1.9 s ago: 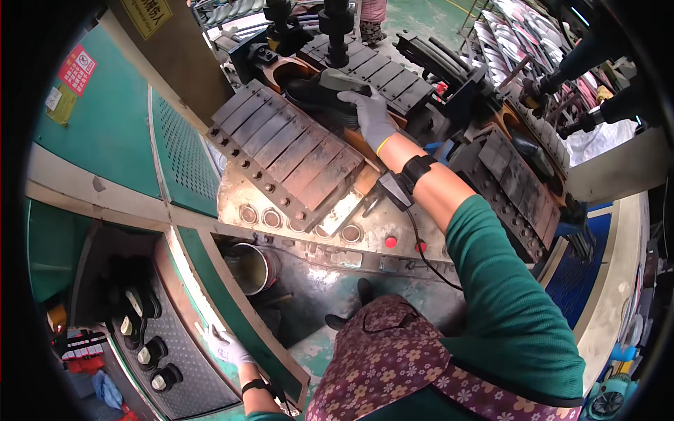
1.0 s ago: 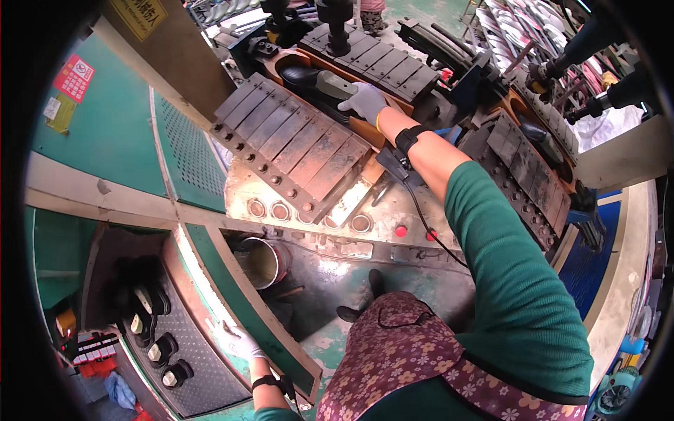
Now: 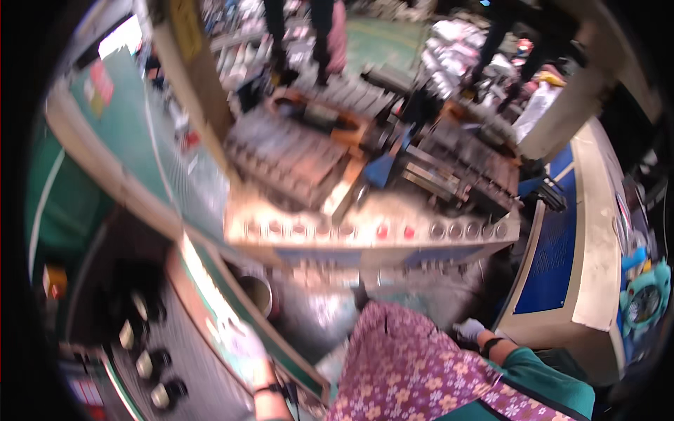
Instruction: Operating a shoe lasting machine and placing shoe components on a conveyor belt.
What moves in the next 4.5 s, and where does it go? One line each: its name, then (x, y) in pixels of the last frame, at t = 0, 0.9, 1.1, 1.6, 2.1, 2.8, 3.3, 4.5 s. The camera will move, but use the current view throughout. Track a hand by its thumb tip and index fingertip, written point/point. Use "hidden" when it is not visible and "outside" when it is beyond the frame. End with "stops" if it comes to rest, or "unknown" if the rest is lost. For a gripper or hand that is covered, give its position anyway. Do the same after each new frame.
black shoe on a green last: (487, 132) (487, 132) (487, 132) (467, 132) (475, 133) (475, 136) (237, 380) (185, 369)
left hand: (234, 320)/(222, 311) (263, 316)/(245, 304) (278, 321)/(261, 318) (362, 339)/(350, 337) (375, 356)/(367, 356) (465, 213)/(422, 184) (208, 375)/(220, 355) (202, 378)/(182, 372)
right hand: (452, 328)/(458, 334) (509, 248)/(498, 259) (517, 183)/(513, 184) (475, 147)/(480, 132) (478, 148)/(483, 131) (496, 169)/(489, 131) (317, 370)/(290, 336) (424, 347)/(425, 339)

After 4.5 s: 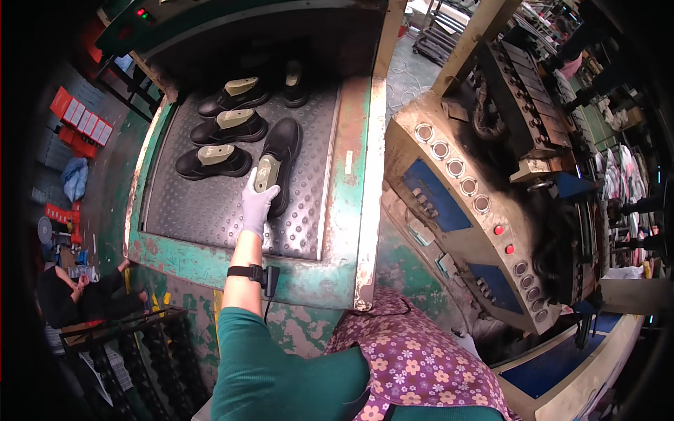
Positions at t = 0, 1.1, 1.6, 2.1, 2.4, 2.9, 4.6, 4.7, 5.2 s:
black shoe on a green last: (276, 166) (276, 158) (277, 150) stops
black shoe on a green last: hidden hidden hidden hidden outside outside (473, 366) (477, 357) (562, 294)
left hand: (277, 188)/(258, 168) (283, 196)/(253, 182) (400, 243)/(402, 244) (444, 334)/(435, 330) (436, 388)/(434, 384) (427, 376)/(425, 370) (486, 345)/(477, 349) (490, 336)/(481, 340) (569, 271)/(568, 268)
right hand: (449, 333)/(451, 329) (458, 325)/(459, 321) (401, 390)/(400, 388) (373, 410)/(370, 414) (400, 418)/outside outside (455, 386)/(464, 381) (461, 379)/(473, 374) (556, 332)/(561, 322)

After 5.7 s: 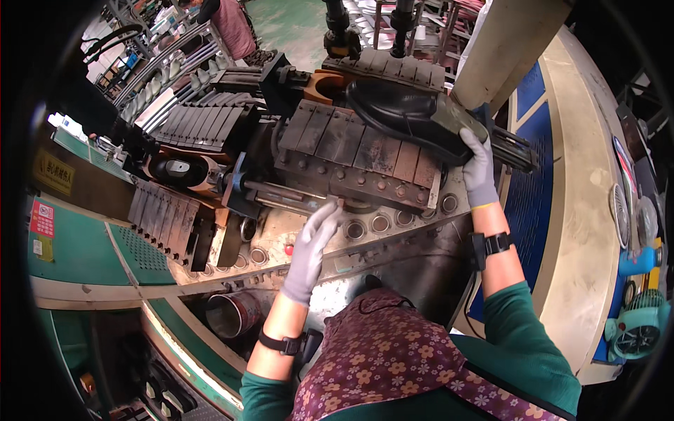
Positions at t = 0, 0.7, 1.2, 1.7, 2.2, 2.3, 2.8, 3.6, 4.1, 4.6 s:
black shoe on a green last: (416, 118) (370, 98) (365, 102) (371, 101) (364, 102) hidden hidden hidden hidden hidden
left hand: (330, 221)/(331, 206) (292, 350)/(297, 345) (305, 352)/(309, 348) (289, 336)/(289, 334) (233, 391)/(224, 390) (238, 393)/(224, 394) (243, 392)/(224, 392) (206, 358)/(186, 361) (214, 362)/(192, 364) (208, 358)/(187, 361)
right hand: (466, 133)/(468, 118) (393, 91)/(398, 83) (394, 116)/(393, 100) (397, 113)/(396, 96) (384, 278)/(394, 292) (404, 299)/(412, 307) (431, 333)/(430, 333) (188, 218)/(188, 208) (189, 179)/(198, 157) (185, 172)/(194, 152)

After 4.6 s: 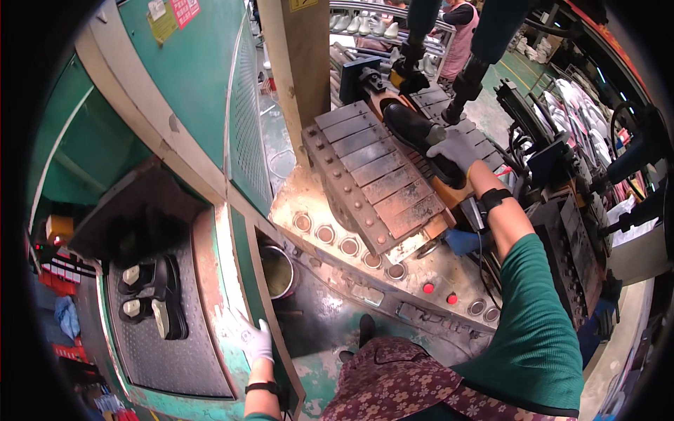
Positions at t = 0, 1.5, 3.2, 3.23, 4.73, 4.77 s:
black shoe on a green last: (421, 137) (143, 333) hidden hidden (143, 328) (143, 328)
black shoe on a green last: hidden hidden outside outside (461, 338) (481, 324)
left hand: (260, 323)/(230, 307) (130, 333)/(137, 320) outside outside (272, 346)/(263, 329) (269, 338)/(256, 323)
right hand: (430, 154)/(441, 144) outside/(309, 405) outside outside (482, 351)/(484, 333) (494, 332)/(495, 316)

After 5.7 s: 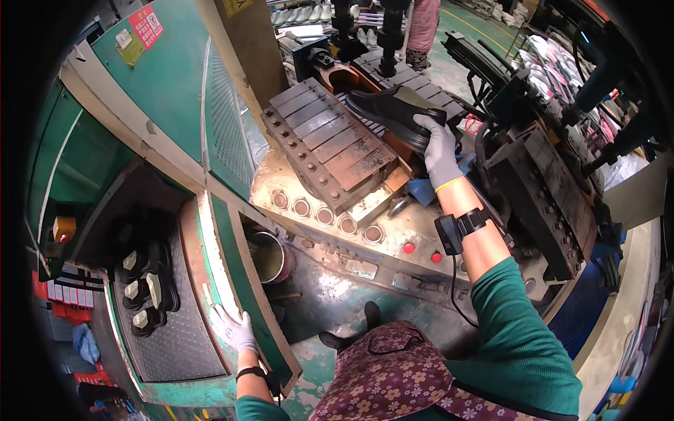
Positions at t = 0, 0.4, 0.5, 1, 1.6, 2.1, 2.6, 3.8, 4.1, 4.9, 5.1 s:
black shoe on a green last: hidden hidden hidden hidden hidden hidden hidden (544, 176) (532, 174) (578, 175) (545, 209)
black shoe on a green last: (398, 114) (380, 99) (377, 95) (370, 104) (365, 98) (376, 99) stops
left hand: (245, 316)/(215, 304) (245, 317)/(216, 307) (247, 318)/(216, 306) (248, 319)/(217, 307) (247, 320)/(216, 309) (247, 317)/(217, 306) (249, 310)/(219, 299) (289, 309)/(268, 307) (350, 332)/(335, 320) (406, 295)/(394, 277) (482, 280)/(461, 235)
right hand: (417, 119)/(424, 113) (393, 98)/(400, 96) (389, 97)/(397, 94) (393, 129)/(399, 110) (385, 125)/(392, 109) (377, 173)/(381, 175) (427, 357)/(432, 359) (551, 201)/(566, 188) (540, 197)/(546, 182) (574, 212)/(586, 189) (544, 268)/(555, 220)

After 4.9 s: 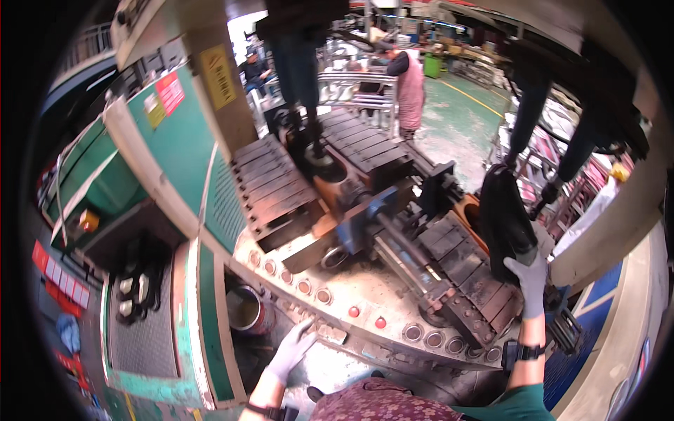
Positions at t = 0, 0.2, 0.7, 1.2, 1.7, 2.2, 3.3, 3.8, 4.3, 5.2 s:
black shoe on a green last: (511, 223) (344, 286) (159, 340) (138, 330) (134, 336) hidden hidden hidden hidden (151, 330)
black shoe on a green last: hidden hidden hidden hidden hidden outside outside outside (499, 334) (497, 236)
left hand: (318, 337)/(314, 323) (335, 316)/(337, 282) (148, 338)/(157, 327) (123, 335)/(129, 326) (126, 336)/(127, 343) (313, 394)/(321, 383) outside outside (298, 351)/(303, 331) (274, 403)/(271, 398)
right hand: (506, 264)/(525, 237) (413, 316)/(433, 269) (232, 363)/(226, 332) (295, 405)/(293, 379) outside/(363, 420) outside outside outside (503, 376)/(507, 361) (512, 246)/(516, 238)

